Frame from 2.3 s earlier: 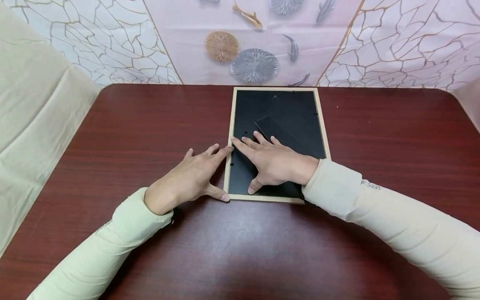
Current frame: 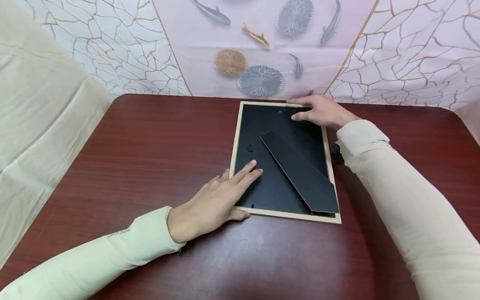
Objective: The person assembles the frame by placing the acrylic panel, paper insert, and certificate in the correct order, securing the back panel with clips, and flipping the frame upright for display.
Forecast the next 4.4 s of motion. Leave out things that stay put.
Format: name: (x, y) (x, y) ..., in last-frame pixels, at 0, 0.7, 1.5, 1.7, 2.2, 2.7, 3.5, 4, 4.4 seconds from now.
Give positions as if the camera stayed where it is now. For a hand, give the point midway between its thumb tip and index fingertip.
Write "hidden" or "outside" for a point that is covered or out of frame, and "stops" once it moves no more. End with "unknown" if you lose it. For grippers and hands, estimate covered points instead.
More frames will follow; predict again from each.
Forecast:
wooden picture frame with black stand: (283, 157) (272, 149) (266, 134) (263, 127) (268, 118) (271, 109) (276, 107) stops
left hand: (260, 190) (222, 168) (222, 151) (220, 143) (220, 135) (219, 124) (205, 113) (192, 114) (193, 109)
right hand: (293, 109) (310, 113) (323, 120) (316, 122) (274, 139) (277, 146) (284, 159) (371, 100) (387, 87)

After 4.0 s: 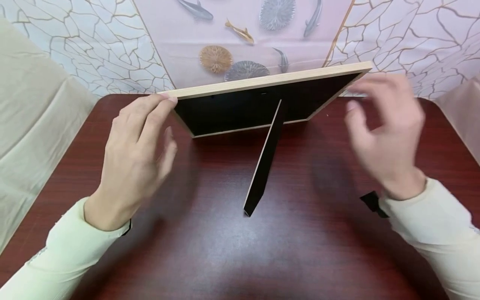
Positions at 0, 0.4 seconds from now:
right hand: (352, 93) (367, 80)

